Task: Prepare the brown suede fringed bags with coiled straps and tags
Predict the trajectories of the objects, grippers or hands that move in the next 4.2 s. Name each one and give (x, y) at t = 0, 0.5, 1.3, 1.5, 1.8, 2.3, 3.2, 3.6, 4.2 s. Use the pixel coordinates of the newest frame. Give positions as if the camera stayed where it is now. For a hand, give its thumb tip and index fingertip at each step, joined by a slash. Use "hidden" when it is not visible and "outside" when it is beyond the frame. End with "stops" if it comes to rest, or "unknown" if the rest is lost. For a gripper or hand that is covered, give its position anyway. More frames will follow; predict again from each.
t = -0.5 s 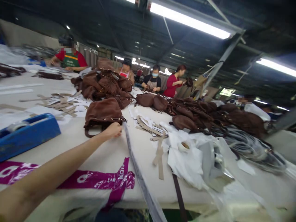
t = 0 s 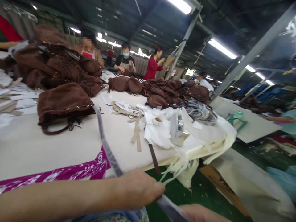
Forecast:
plastic-sleeved bag strap: (121, 176) (118, 143) (37, 161) (57, 168) (37, 167) (46, 164) (26, 174) (16, 180) (41, 160)
left hand: (154, 194)/(161, 190) (64, 120)/(70, 119) (101, 141)/(105, 140) (110, 148)/(112, 148) (104, 142)/(107, 140) (112, 140)/(113, 140) unknown

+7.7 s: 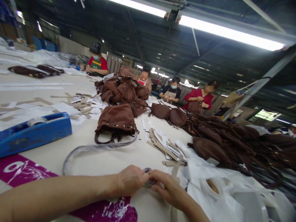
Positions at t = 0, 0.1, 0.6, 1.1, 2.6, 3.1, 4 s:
plastic-sleeved bag strap: (92, 149) (92, 150) (147, 178) (147, 179) (146, 173) (146, 173) (146, 179)
left hand: (139, 184)/(145, 182) (142, 188)/(147, 185) (138, 178)/(142, 178) (138, 178)/(140, 180) (140, 185)/(142, 185) (142, 187)/(143, 187) (140, 189)/(141, 190)
right hand: (154, 187)/(149, 187) (154, 186)/(150, 186) (152, 184)/(153, 191) (152, 185)/(150, 189) (150, 185)/(147, 188) (150, 185)/(149, 189) (147, 193)/(148, 195)

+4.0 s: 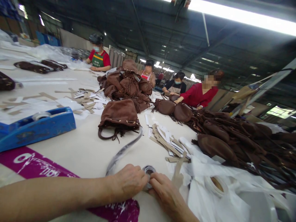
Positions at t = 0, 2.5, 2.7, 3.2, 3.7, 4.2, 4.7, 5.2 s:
plastic-sleeved bag strap: (149, 174) (153, 174) (151, 174) (151, 175) (153, 168) (149, 168) (148, 157) (147, 159)
left hand: (143, 184)/(143, 184) (130, 150)/(128, 150) (131, 162)/(138, 160) (141, 182)/(139, 180) (148, 180)/(145, 180) (142, 172)/(141, 174) (145, 173)/(143, 172) (137, 171)/(134, 171)
right hand: (150, 187)/(151, 190) (158, 187)/(157, 190) (157, 186)/(156, 190) (155, 190)/(156, 193) unknown

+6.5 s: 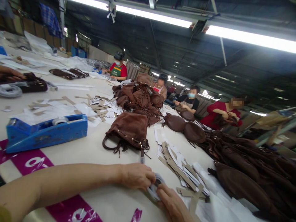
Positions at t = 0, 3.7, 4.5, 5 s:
plastic-sleeved bag strap: (156, 186) hidden (148, 172) (129, 184)
white paper sheet: hidden (36, 127) (55, 117) hidden
left hand: (148, 192)/(143, 189) outside outside (100, 202)/(109, 203)

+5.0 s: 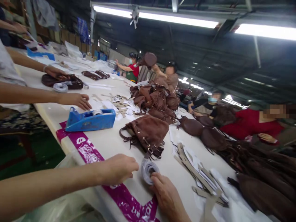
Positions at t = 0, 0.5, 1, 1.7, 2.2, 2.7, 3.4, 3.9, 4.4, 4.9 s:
plastic-sleeved bag strap: (149, 171) (144, 173) (142, 170) (144, 158) (153, 155) (151, 154) (151, 155) (150, 157) (149, 149) (150, 150)
beige paper strip: hidden hidden hidden hidden hidden (199, 173) (157, 168) (150, 166) stops
left hand: (131, 176)/(137, 178) (145, 173)/(139, 184) (142, 164)/(143, 172) (147, 155)/(142, 163) (155, 150)/(152, 158) (152, 148)/(152, 156) (153, 152)/(152, 156) (149, 158)/(146, 161) (147, 154)/(147, 155) (147, 156)/(149, 156)
right hand: (155, 185)/(149, 186) (144, 189)/(140, 187) (140, 185)/(135, 177) (188, 206)/(182, 199) (206, 179)/(203, 178) (200, 179)/(200, 180) (159, 170)/(161, 180) (148, 159)/(147, 163) (150, 150)/(148, 151) (150, 151)/(149, 151)

